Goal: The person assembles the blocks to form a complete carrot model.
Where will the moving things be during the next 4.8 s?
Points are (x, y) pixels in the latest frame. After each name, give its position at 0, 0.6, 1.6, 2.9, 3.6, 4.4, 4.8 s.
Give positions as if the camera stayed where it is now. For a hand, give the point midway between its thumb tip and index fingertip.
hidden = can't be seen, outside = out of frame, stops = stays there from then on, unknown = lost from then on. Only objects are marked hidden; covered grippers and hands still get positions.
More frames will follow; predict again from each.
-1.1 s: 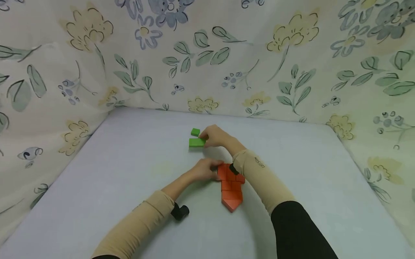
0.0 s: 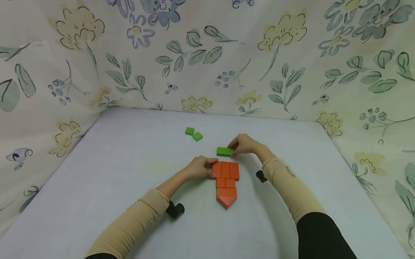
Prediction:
small green square block: (198, 136) (198, 136) (198, 136) (206, 140) (216, 148) stops
right hand: (230, 153) (230, 157) (229, 157) (205, 141) (217, 149) stops

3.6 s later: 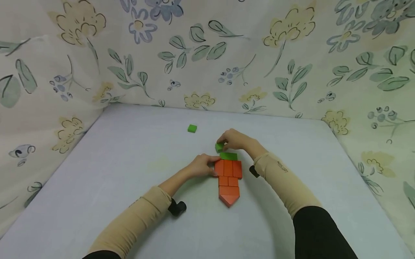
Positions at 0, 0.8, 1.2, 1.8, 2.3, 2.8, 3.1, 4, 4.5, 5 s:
small green square block: (192, 128) (192, 128) (192, 128) (192, 128) (191, 129) (193, 131) (201, 133) (230, 138) (237, 150) hidden
right hand: (220, 147) (220, 146) (218, 147) (214, 138) (196, 129) (195, 131) (202, 134) (231, 140) (238, 151) unknown

